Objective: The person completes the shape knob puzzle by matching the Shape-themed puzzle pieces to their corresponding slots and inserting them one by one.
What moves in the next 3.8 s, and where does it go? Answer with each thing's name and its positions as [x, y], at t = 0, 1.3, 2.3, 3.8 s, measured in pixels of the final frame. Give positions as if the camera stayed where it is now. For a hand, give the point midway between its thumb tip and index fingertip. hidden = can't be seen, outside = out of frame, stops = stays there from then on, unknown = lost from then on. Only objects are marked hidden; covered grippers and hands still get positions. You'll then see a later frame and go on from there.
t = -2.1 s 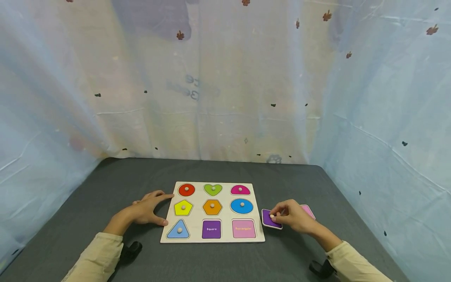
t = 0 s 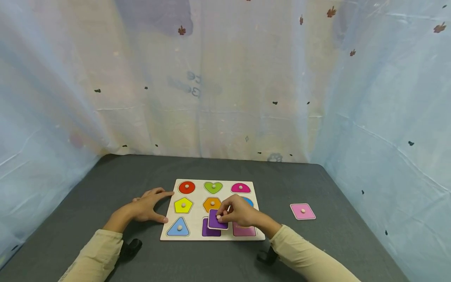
purple square puzzle piece: [218, 219] [211, 226] stops
right hand: [214, 221] [207, 227] [215, 219] [250, 208]

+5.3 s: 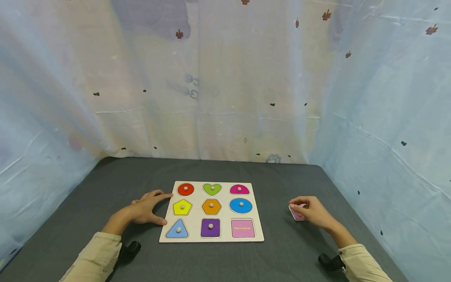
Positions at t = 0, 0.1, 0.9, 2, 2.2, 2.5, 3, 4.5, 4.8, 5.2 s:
pink rectangle puzzle piece: [301, 212] [301, 212] [301, 212] [297, 211] [294, 210] [291, 210] [284, 213] [264, 220] [259, 222] [251, 223]
right hand: [288, 206] [289, 206] [298, 212] [294, 212] [291, 211] [288, 211] [281, 214] [260, 221] [255, 223] [246, 225]

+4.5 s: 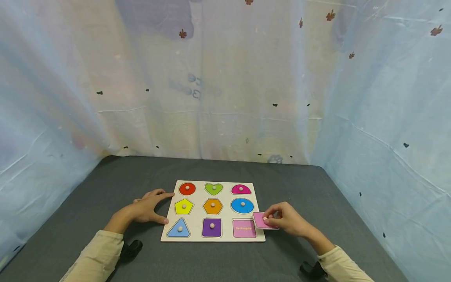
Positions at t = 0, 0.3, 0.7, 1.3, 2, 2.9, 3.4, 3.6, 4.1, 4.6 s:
pink rectangle puzzle piece: [266, 221] [260, 222] [252, 223] [246, 226] stops
right hand: [261, 222] [256, 224] [248, 225] [242, 228] [241, 230] [239, 230] [238, 226] [238, 224] [238, 217] unknown

